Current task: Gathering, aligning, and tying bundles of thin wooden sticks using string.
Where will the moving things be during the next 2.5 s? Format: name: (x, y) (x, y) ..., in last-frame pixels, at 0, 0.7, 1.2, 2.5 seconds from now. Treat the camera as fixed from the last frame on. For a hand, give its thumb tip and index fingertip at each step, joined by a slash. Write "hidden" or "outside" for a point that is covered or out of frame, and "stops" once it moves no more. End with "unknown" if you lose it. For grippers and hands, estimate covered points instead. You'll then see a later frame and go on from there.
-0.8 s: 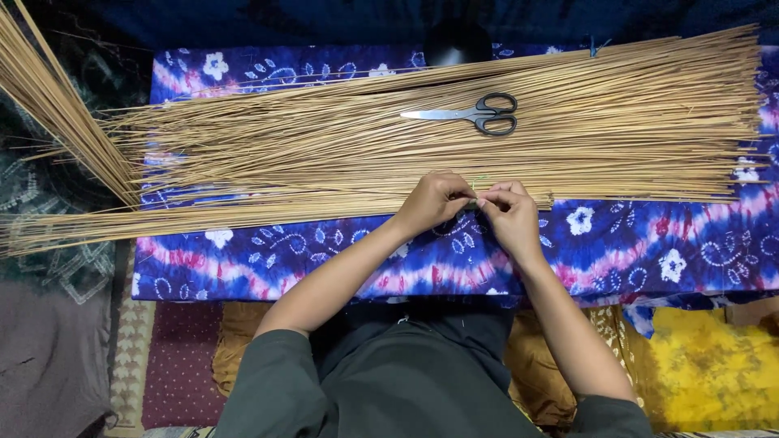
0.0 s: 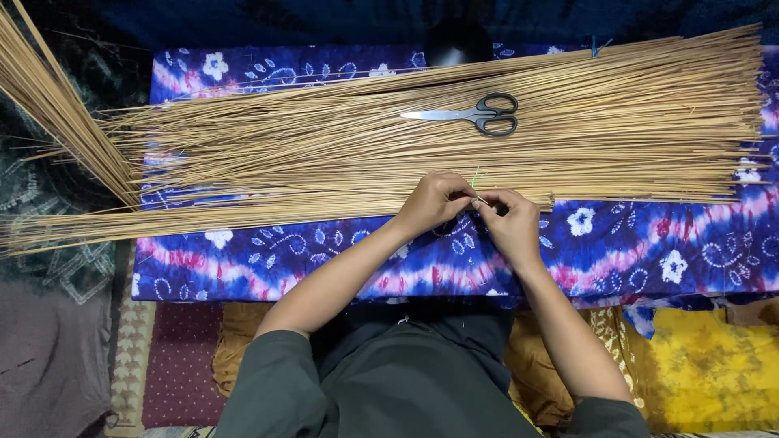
small bundle of thin wooden sticks: (282, 213) (283, 212) (281, 210) (314, 215)
green string: (476, 195) (473, 204) (473, 204) (495, 215)
left hand: (470, 201)/(472, 199) (467, 203)/(469, 201) (467, 196)/(466, 196) (417, 220)/(421, 208)
right hand: (478, 208)/(478, 196) (479, 211)/(485, 193) (482, 223)/(484, 203) (505, 224)/(507, 209)

